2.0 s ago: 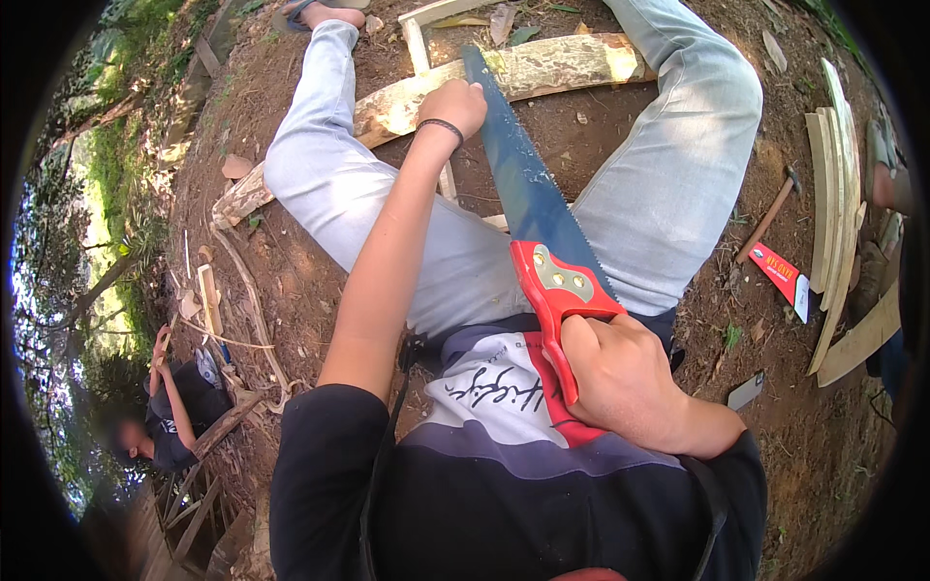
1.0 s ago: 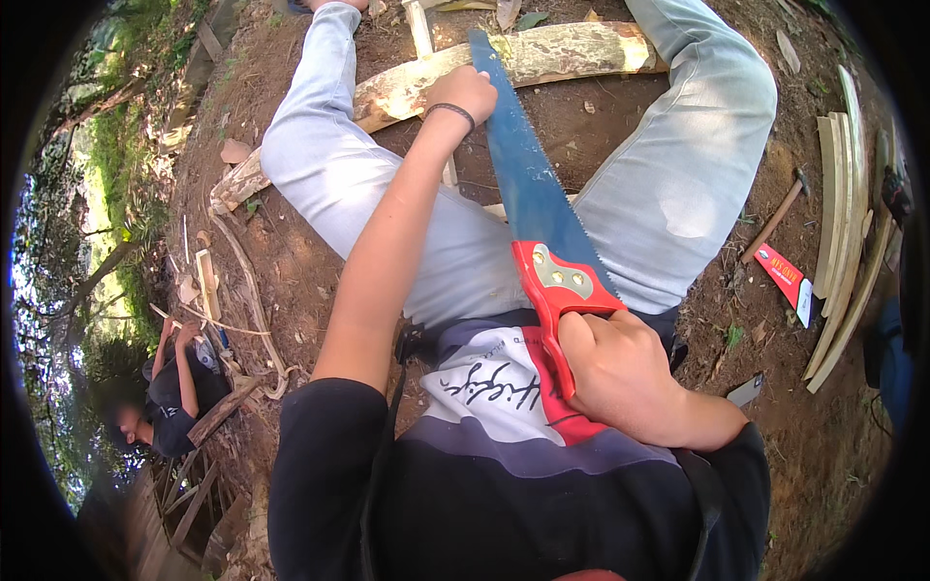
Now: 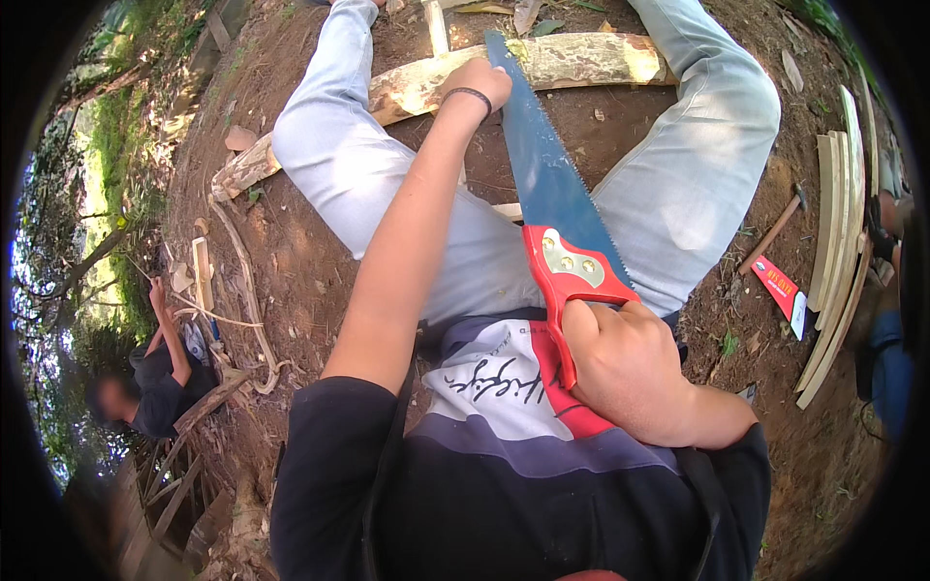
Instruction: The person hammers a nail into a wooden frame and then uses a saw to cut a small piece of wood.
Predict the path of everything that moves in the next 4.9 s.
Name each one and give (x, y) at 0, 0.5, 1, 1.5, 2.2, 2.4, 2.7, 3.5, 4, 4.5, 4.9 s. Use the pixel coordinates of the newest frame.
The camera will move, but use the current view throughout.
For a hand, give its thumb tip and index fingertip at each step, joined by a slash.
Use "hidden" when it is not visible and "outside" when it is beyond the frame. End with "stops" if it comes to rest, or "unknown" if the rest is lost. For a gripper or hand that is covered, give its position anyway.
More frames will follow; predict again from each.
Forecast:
hand saw with blue blade and red handle: (554, 203) (556, 186) (557, 188) (568, 204) (536, 165) (553, 184) (557, 163) (586, 188) (878, 147) (755, 151) (752, 150)
left hand: (500, 68)/(489, 89) (496, 52)/(483, 69) (498, 60)/(483, 75) (503, 67)/(489, 84) (484, 52)/(473, 64) (497, 60)/(480, 78) (498, 46)/(480, 62) (511, 54)/(498, 74) (534, 75)/(507, 44) (485, 72)/(468, 54) (485, 85)/(463, 56)
right hand: (586, 343)/(597, 342) (588, 316)/(600, 315) (587, 329)/(596, 327) (596, 359)/(616, 355) (567, 296)/(577, 289) (581, 331)/(598, 323) (582, 294)/(602, 284) (600, 323)/(631, 319) (834, 207)/(834, 224) (708, 220)/(726, 211) (708, 209)/(719, 203)

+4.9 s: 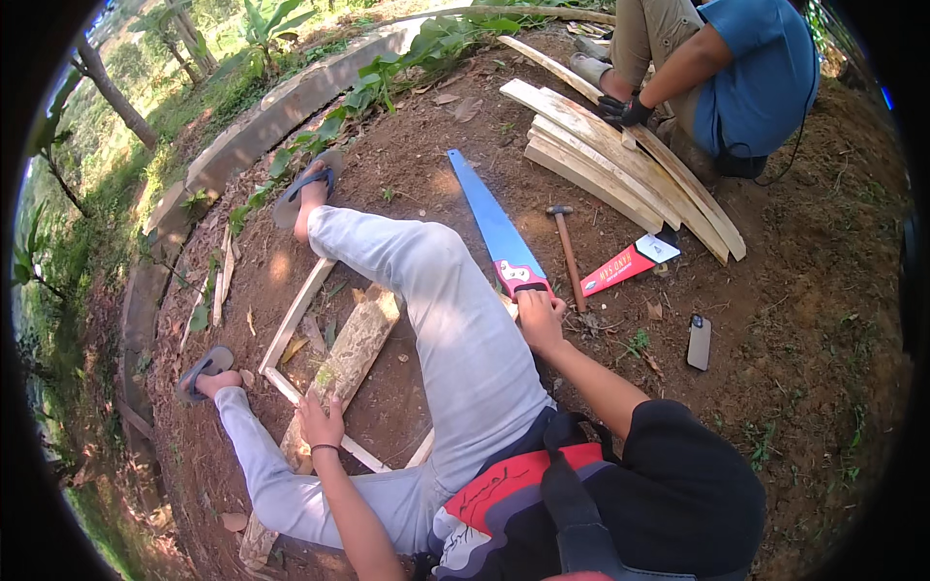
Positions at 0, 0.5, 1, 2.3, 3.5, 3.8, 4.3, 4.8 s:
left hand: (336, 400)/(310, 391) (336, 403)/(309, 392) (294, 424)/(288, 426) (296, 421)/(292, 425) (297, 420)/(288, 419) (302, 415)/(293, 415) stops
right hand: (517, 313)/(518, 300) (515, 314)/(515, 300) (603, 162)/(613, 162) (625, 144)/(642, 153) (467, 265)/(473, 244) (467, 266)/(472, 245) (421, 314)/(417, 284) (421, 312)/(417, 284)

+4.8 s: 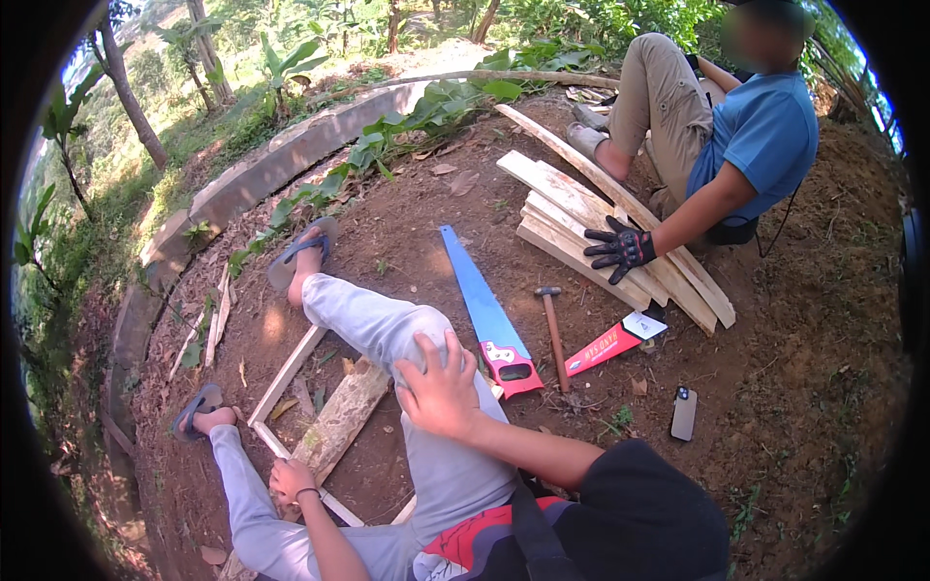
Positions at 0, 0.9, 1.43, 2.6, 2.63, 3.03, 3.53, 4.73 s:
short wooden plank: (616, 200) (616, 200) (616, 200) (616, 200) (616, 200) (514, 363) (530, 286) (339, 454)
left hand: (290, 465)/(284, 462) (286, 462)/(281, 460) (289, 461)/(284, 461) (289, 465)/(283, 462) (289, 463)/(282, 460) (290, 457)/(281, 458) (296, 453)/(286, 446) (366, 481)/(342, 450)
right hand: (406, 392)/(404, 366) (407, 389)/(404, 364) (407, 388)/(405, 364) (406, 386)/(403, 362) (407, 386)/(405, 362) (503, 353)/(526, 334) (511, 321)/(509, 298) (341, 452)/(321, 428)

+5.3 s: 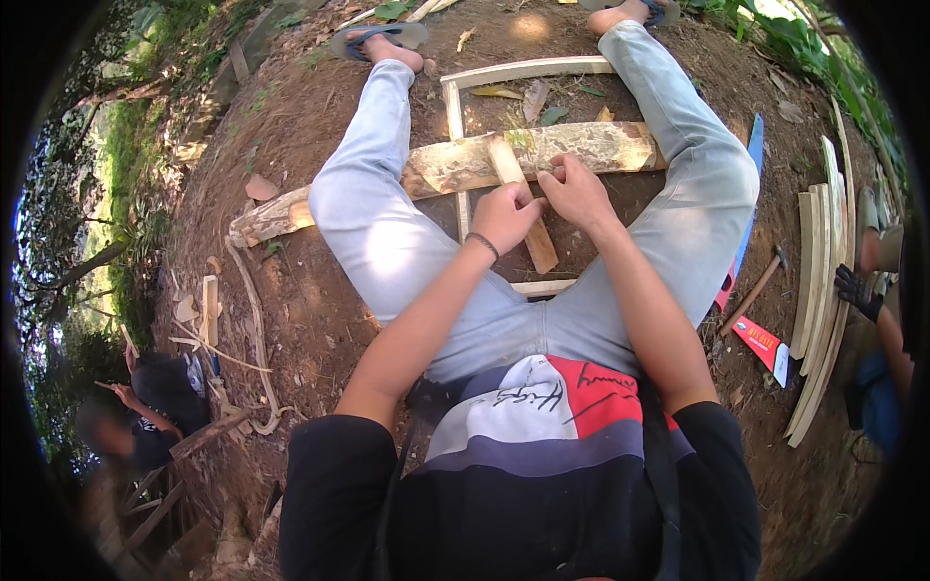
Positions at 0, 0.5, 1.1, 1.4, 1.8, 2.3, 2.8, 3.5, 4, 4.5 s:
short wooden plank: (523, 205) (521, 203) (570, 207) (562, 206) (568, 200) (594, 222) (596, 216) (535, 147) (325, 140) (336, 134)
longer pale wooden plank: hidden hidden hidden hidden (735, 360) (735, 360) (735, 360) (785, 336) (685, 136) (562, 210)
left hand: (544, 208)/(525, 201) (528, 193)/(519, 197) (574, 196)/(570, 198) (564, 191)/(561, 199) (567, 178)/(568, 187) (597, 196)/(601, 202) (601, 204)/(603, 208) (529, 143)/(525, 140) (302, 132)/(317, 118) (313, 122)/(328, 110)
right hand: (543, 177)/(556, 163) (697, 134)/(690, 122) (691, 129)/(685, 119) (687, 130)/(681, 121) (716, 151)/(710, 139) (670, 245)/(667, 234) (788, 285)/(789, 281) (791, 305)/(802, 320) (693, 135)/(700, 101) (555, 233)/(542, 188)

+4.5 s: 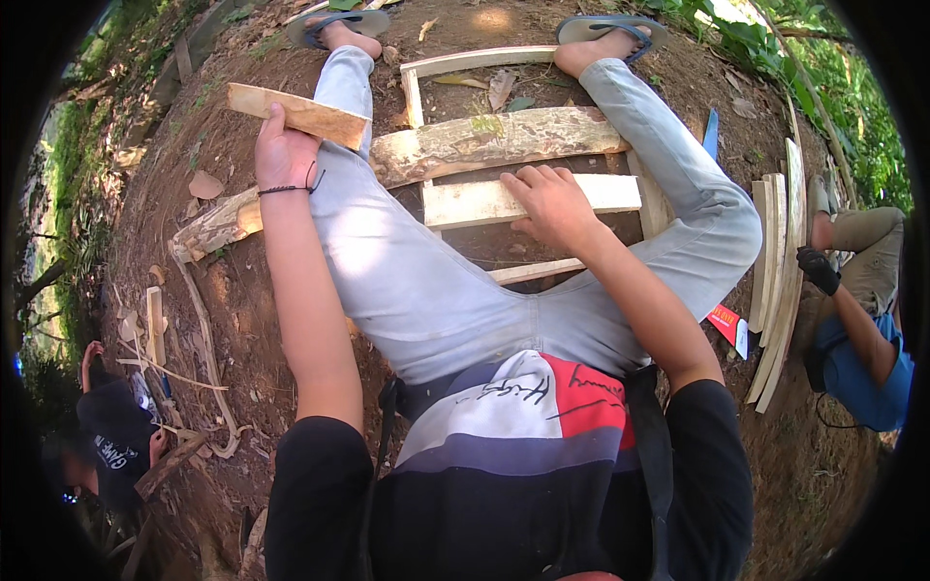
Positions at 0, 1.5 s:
longer pale wooden plank: (530, 199) (528, 118)
right hand: (522, 222)/(510, 177) (515, 112)/(523, 81)

